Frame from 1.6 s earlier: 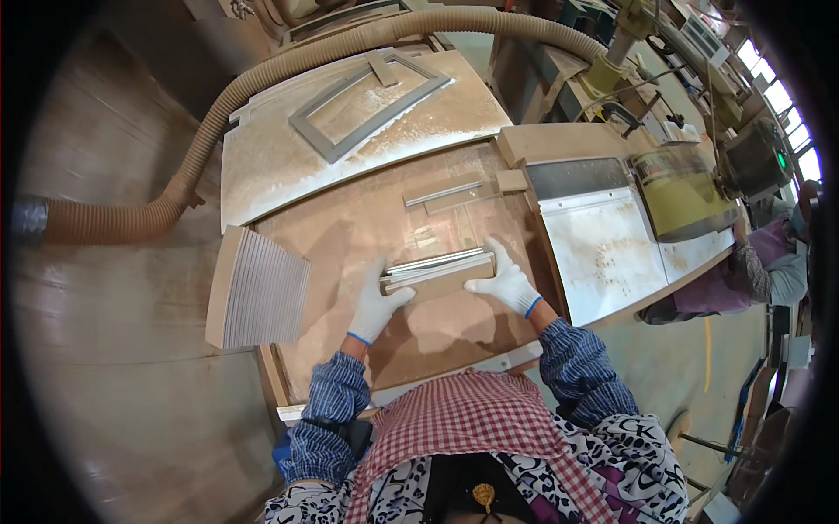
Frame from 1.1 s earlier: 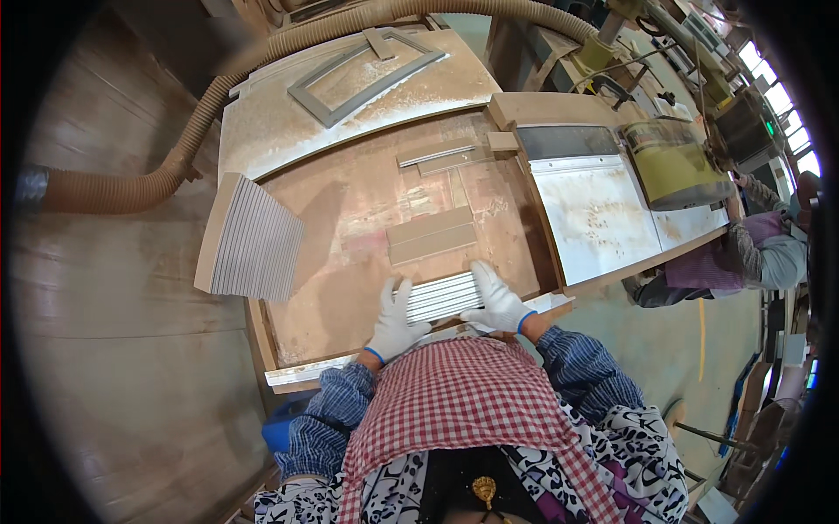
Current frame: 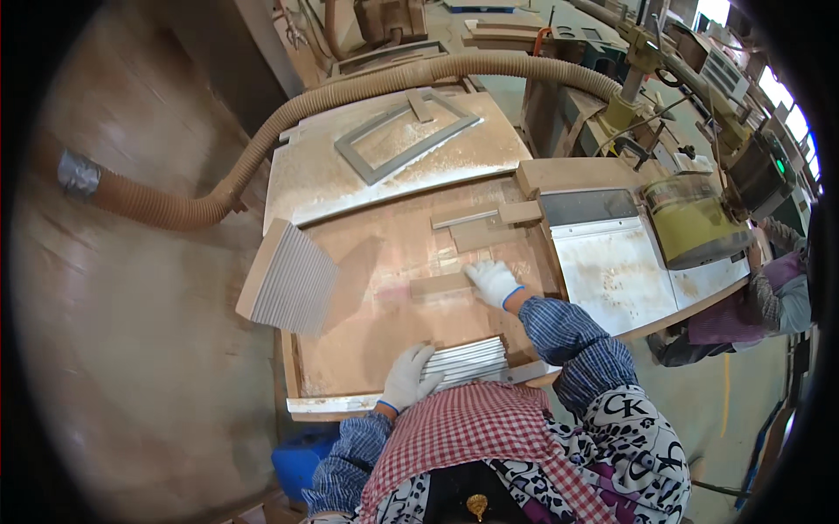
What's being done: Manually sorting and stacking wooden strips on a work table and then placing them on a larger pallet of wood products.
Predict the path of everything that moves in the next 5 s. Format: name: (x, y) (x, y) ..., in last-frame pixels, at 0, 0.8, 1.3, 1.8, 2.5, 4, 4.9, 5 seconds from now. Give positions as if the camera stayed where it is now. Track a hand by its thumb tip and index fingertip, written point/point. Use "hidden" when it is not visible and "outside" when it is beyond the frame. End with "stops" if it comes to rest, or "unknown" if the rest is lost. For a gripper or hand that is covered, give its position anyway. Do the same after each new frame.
white-edged wooden strip: (465, 219) (465, 219) (479, 220) (474, 258) (446, 290) (426, 281) (447, 303) (454, 302)
wooden strip: (486, 236) (486, 236) (500, 234) (481, 272) (456, 322) hidden hidden hidden
left hand: (441, 377)/(433, 350) (438, 340)/(433, 329) (464, 233)/(460, 210) (459, 273)/(461, 255) (433, 311)/(433, 295) (423, 303)/(418, 300) (430, 316)/(431, 308) (437, 316)/(438, 307)
right hand: (474, 290)/(471, 274) (482, 328)/(480, 321) (495, 269)/(508, 243) (497, 283)/(504, 255) (470, 318)/(467, 306) (492, 308)/(503, 290) (493, 325)/(492, 324) (497, 321)/(494, 319)

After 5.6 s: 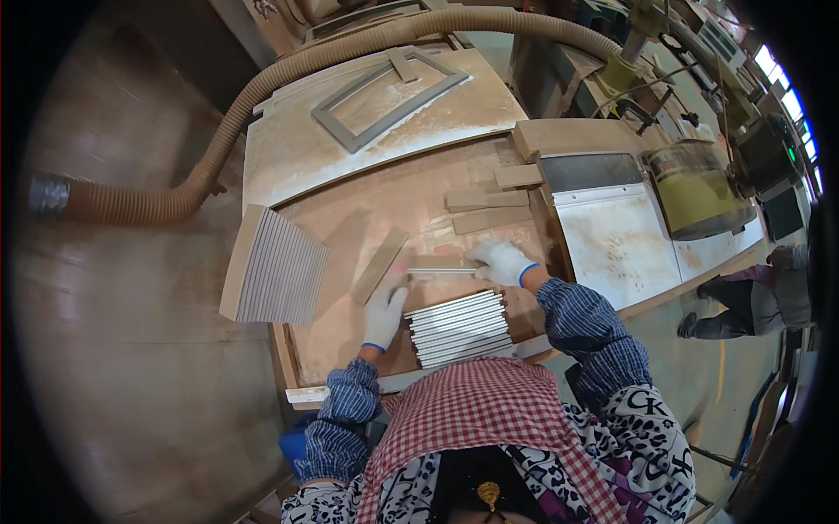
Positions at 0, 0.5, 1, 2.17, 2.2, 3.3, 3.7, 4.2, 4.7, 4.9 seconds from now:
stack of white-edged wooden strips: (459, 330) (459, 330) (461, 326) (460, 316) (460, 317) (454, 312) (456, 313) (450, 311) (455, 315) (458, 312)
wooden strip: (486, 200) (486, 200) (486, 200) (486, 200) (493, 217) hidden hidden hidden hidden hidden
left hand: (403, 292)/(399, 283) (382, 287)/(372, 264) (431, 297)/(432, 299) (424, 290)/(425, 280) (423, 291)/(425, 281) (402, 284)/(402, 272) (404, 294)/(405, 277) (407, 319)/(406, 312) (415, 300)/(409, 276) (443, 281)/(440, 266)
right hand: (480, 270)/(472, 252) (477, 285)/(474, 283) (489, 213)/(496, 191) (484, 240)/(487, 229) (494, 231)/(497, 217) (487, 259)/(480, 248) (484, 268)/(480, 253) (504, 284)/(494, 288) (511, 328)/(505, 335) (484, 344)/(482, 357)

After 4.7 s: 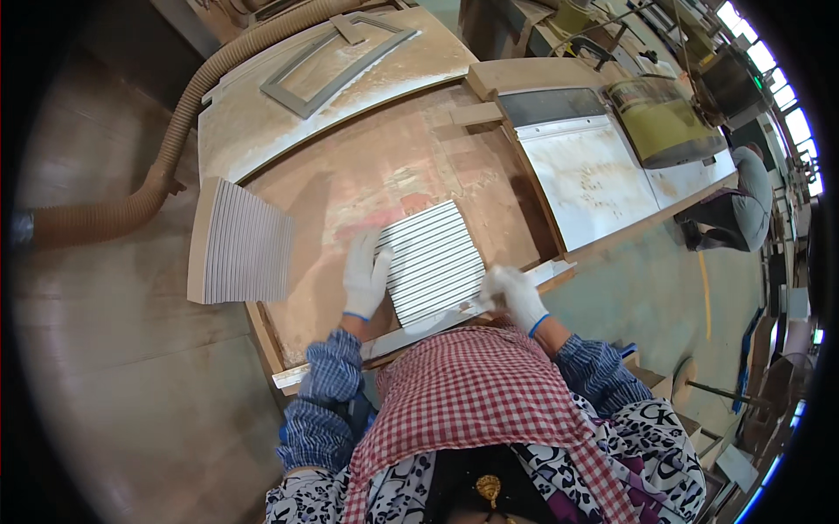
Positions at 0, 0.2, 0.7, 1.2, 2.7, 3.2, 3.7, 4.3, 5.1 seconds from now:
stack of white-edged wooden strips: (431, 263) (434, 261) (376, 240) (378, 235) (287, 241) (283, 241) (247, 214) stops
left hand: (388, 254)/(379, 230) (414, 232)/(409, 219) (348, 248)/(347, 243) (342, 253)/(335, 244) (285, 274)/(270, 244) (275, 267)/(264, 242) (303, 325)/(298, 322) (278, 299)/(259, 301) (303, 319)/(298, 320)
right hand: (492, 270)/(487, 278) (467, 289)/(467, 304) (415, 242)/(422, 233) (420, 242)/(418, 231) (315, 276)/(318, 263) (311, 263)/(319, 254) (323, 243)/(325, 240) (295, 234)/(286, 224) (431, 256)/(429, 249)

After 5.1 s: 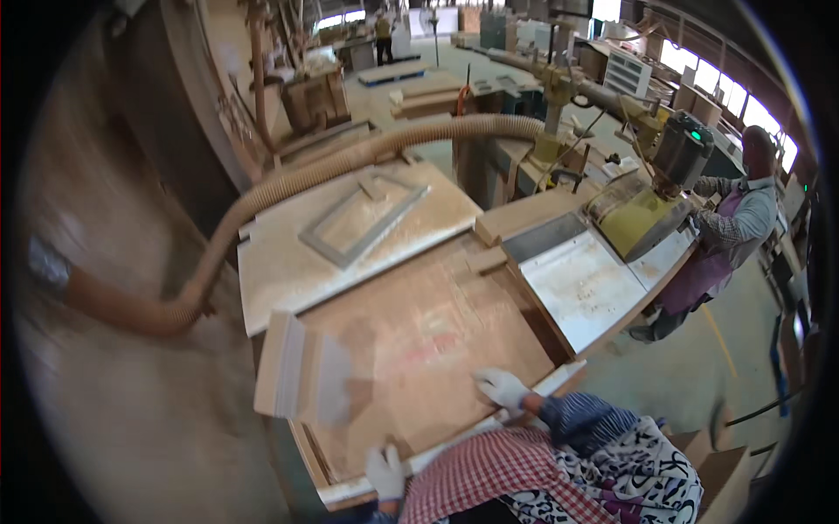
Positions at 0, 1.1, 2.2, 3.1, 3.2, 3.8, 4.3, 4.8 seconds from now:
left hand: (393, 448)/(386, 449) (394, 441)/(391, 446) (399, 438)/(396, 438) (404, 435)/(402, 433) (402, 435)/(401, 433) (405, 432)/(402, 435) (413, 410)/(405, 408) (462, 303)/(443, 270)
right hand: (480, 384)/(476, 378) (513, 373)/(519, 374) stops

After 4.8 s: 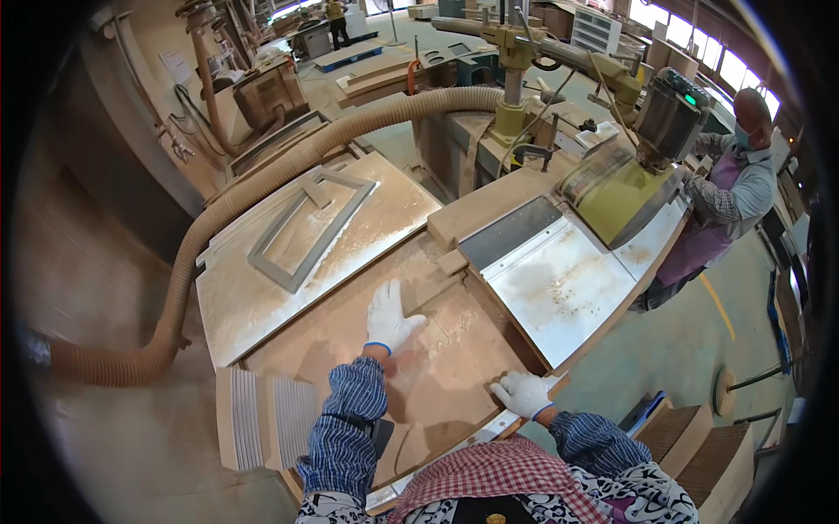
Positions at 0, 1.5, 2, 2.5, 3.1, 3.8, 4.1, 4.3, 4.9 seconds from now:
small bundle of wooden strips: (430, 288) (437, 424) (440, 430) (419, 435) (273, 419) hidden hidden hidden hidden
left hand: (420, 316)/(394, 283) (425, 444)/(414, 419) (432, 447)/(419, 426) (417, 449)/(403, 429) (287, 506)/(269, 499) (262, 476)/(244, 470) (253, 468)/(238, 460) (254, 474)/(238, 462) (290, 509)/(253, 500)
right hand: (494, 388)/(504, 389) (455, 422)/(451, 406) (461, 428)/(456, 408) (445, 434)/(437, 418) (270, 418)/(276, 422) (265, 378)/(281, 370) (250, 363)/(252, 354) (250, 368)/(254, 361) (392, 345)/(390, 315)

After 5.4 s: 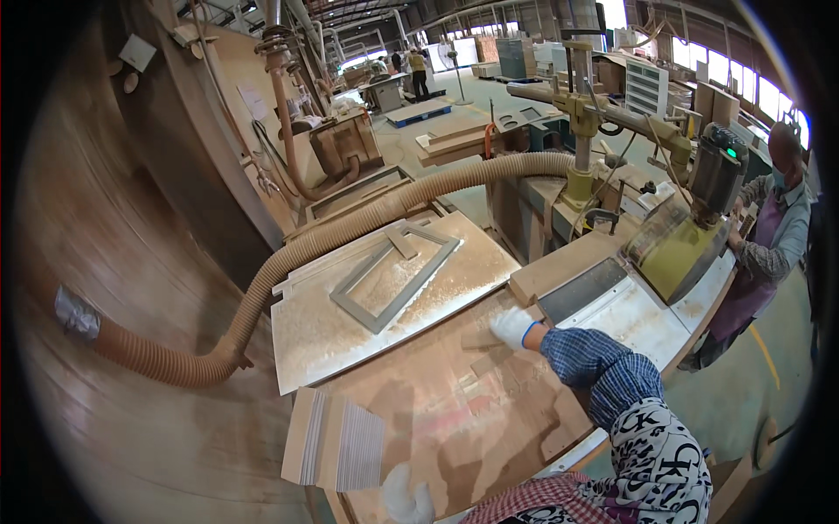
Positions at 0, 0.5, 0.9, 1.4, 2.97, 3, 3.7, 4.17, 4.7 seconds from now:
small bundle of wooden strips: (490, 335) (493, 350) (504, 399) (483, 479) (408, 451) (400, 452) (329, 440) stops
left hand: (418, 484)/(405, 467) (435, 487)/(432, 477) (448, 480)/(445, 471) (477, 477)/(468, 467) (395, 493)/(374, 485) (392, 490)/(367, 482) (343, 483)/(318, 478) (349, 499)/(324, 495) (454, 479)/(446, 468)
right hand: (506, 332)/(501, 326) (494, 366)/(495, 342) (509, 410)/(500, 388) (484, 477)/(472, 461) (429, 409)/(421, 391) (420, 400)/(410, 383) (349, 398)/(336, 384) (470, 396)/(464, 376) (509, 382)/(508, 376)

